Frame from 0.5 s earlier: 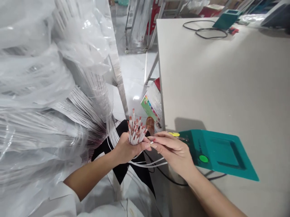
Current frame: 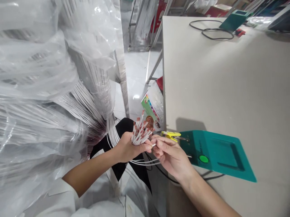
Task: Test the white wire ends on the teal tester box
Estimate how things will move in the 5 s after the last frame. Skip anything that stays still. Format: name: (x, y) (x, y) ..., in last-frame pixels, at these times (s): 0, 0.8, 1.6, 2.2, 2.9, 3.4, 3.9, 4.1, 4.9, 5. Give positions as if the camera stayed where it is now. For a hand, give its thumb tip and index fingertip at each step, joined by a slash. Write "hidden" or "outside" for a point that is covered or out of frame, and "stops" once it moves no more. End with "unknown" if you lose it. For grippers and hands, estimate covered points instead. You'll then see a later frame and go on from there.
bundle of white wires with copper ends: (140, 134) (88, 138) (121, 139) (152, 136) (149, 130) (148, 134) (141, 133) (140, 132) (132, 130) (133, 130)
left hand: (154, 147)/(151, 151) (106, 142)/(108, 137) (132, 155)/(128, 152) (164, 154)/(160, 151) (160, 138)/(158, 140) (156, 141)/(152, 145) (153, 140)/(152, 147) (153, 140)/(151, 146) (148, 140)/(146, 144) (148, 139)/(146, 144)
right hand: (158, 141)/(153, 141) (134, 172)/(127, 158) (135, 163)/(129, 158) (156, 144)/(156, 145) (155, 143)/(152, 144) (161, 143)/(158, 141) (158, 140)/(155, 144) (161, 142)/(158, 141) (151, 137)/(147, 139) (151, 136)/(147, 139)

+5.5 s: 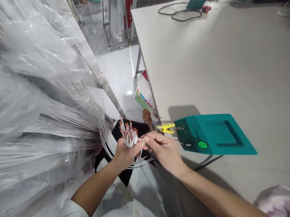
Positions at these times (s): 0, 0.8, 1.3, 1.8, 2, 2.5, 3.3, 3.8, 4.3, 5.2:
bundle of white wires with copper ends: (130, 137) (135, 138) (139, 140) (137, 138) (137, 136) (143, 124) (149, 125) (138, 128) (132, 137) (131, 132)
left hand: (144, 142)/(146, 149) (148, 143)/(149, 151) (146, 146)/(146, 148) (148, 146)/(148, 149) (149, 143)/(148, 143) (159, 132)/(154, 124) (160, 134)/(158, 127) (154, 135)/(150, 132) (149, 147)/(150, 149) (147, 144)/(144, 133)
right hand: (145, 137)/(143, 142) (155, 144)/(148, 140) (150, 143)/(152, 150) (153, 143)/(149, 145) (163, 142)/(161, 141) (175, 127)/(174, 128) (172, 129)/(167, 119) (168, 137)/(163, 125) (150, 144)/(148, 142) (131, 161)/(129, 161)

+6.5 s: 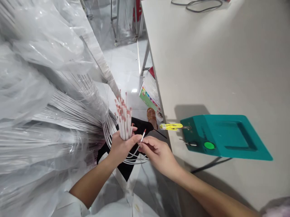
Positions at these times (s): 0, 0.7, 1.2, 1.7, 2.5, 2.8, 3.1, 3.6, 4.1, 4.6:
bundle of white wires with copper ends: (125, 124) (140, 130) (130, 130) (135, 132) (132, 130) (124, 127) (128, 129) (126, 127) (137, 132) (138, 132)
left hand: (140, 134)/(136, 132) (144, 140)/(144, 143) (145, 139)/(143, 147) (145, 151)/(142, 155) (146, 140)/(145, 147) (140, 141)/(143, 142) (143, 143)/(144, 146) (142, 138)/(143, 141) (147, 143)/(146, 149) (149, 144)/(148, 148)
right hand: (141, 143)/(139, 148) (146, 139)/(143, 139) (146, 136)/(144, 140) (145, 149)/(143, 151) (148, 137)/(146, 139) (148, 137)/(146, 142) (150, 136)/(146, 139) (152, 137)/(149, 134) (149, 143)/(148, 143) (153, 143)/(149, 144)

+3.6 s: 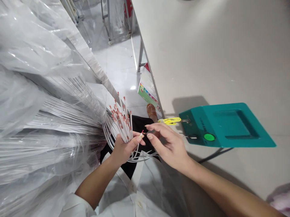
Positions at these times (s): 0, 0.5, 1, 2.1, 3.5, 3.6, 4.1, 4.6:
bundle of white wires with copper ends: (124, 127) (135, 131) (136, 131) (148, 113) (125, 126) (126, 126) (134, 125) (118, 121)
left hand: (141, 136)/(142, 139) (146, 141)/(146, 146) (148, 142)/(148, 145) (163, 128)/(159, 119) (142, 143)/(143, 146) (143, 145)/(143, 147) (146, 146)/(143, 144) (135, 129)/(137, 136)
right hand: (150, 134)/(147, 132) (148, 140)/(148, 140) (152, 141)/(148, 141) (186, 119)/(183, 128) (144, 142)/(140, 138) (143, 143)/(140, 140) (147, 138)/(143, 137) (146, 138)/(146, 142)

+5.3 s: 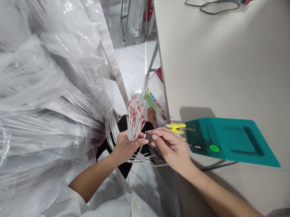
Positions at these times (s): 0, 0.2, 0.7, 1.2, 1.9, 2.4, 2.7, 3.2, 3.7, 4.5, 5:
bundle of white wires with copper ends: (134, 125) (135, 126) (134, 125) (134, 124) (137, 128) (132, 124) (133, 123) (136, 124) (141, 127) (152, 113) (161, 116)
left hand: (149, 141)/(144, 138) (153, 142)/(146, 143) (149, 139)/(146, 144) (149, 138)/(147, 143) (150, 146)/(146, 150) (147, 143)/(144, 144) (149, 138)/(147, 142) (148, 136)/(147, 141) (150, 143)/(149, 146) (166, 128)/(163, 120) (169, 132)/(167, 123)
right hand: (153, 136)/(148, 135) (151, 139)/(146, 138) (153, 137)/(149, 139) (153, 136)/(149, 136) (152, 143)/(149, 144) (150, 141)/(146, 143) (153, 135)/(149, 137) (154, 139)/(150, 139) (154, 141)/(149, 141) (190, 127)/(184, 128) (192, 125)/(187, 130)

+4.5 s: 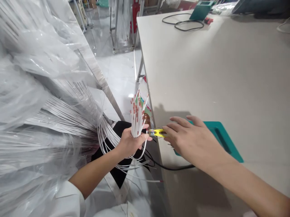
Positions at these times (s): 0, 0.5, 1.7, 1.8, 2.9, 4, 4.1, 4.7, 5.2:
bundle of white wires with copper ends: (137, 121) (145, 122) (118, 129) (118, 130) (123, 133) (128, 132) (128, 132) (121, 134) (122, 135)
left hand: (149, 134)/(148, 126) (153, 137)/(151, 129) (131, 149)/(132, 151) (130, 152)/(132, 152) (135, 147)/(134, 151) (134, 143)/(135, 146) (134, 144)/(134, 145) (134, 145)/(132, 152) (134, 151)/(131, 158)
right hand: (170, 132)/(166, 133) (171, 130)/(168, 135) (135, 151)/(131, 146) (135, 151)/(131, 148) (137, 143)/(138, 149) (138, 144)/(134, 143) (137, 145)/(134, 143) (137, 144)/(135, 146) (132, 150)/(132, 152)

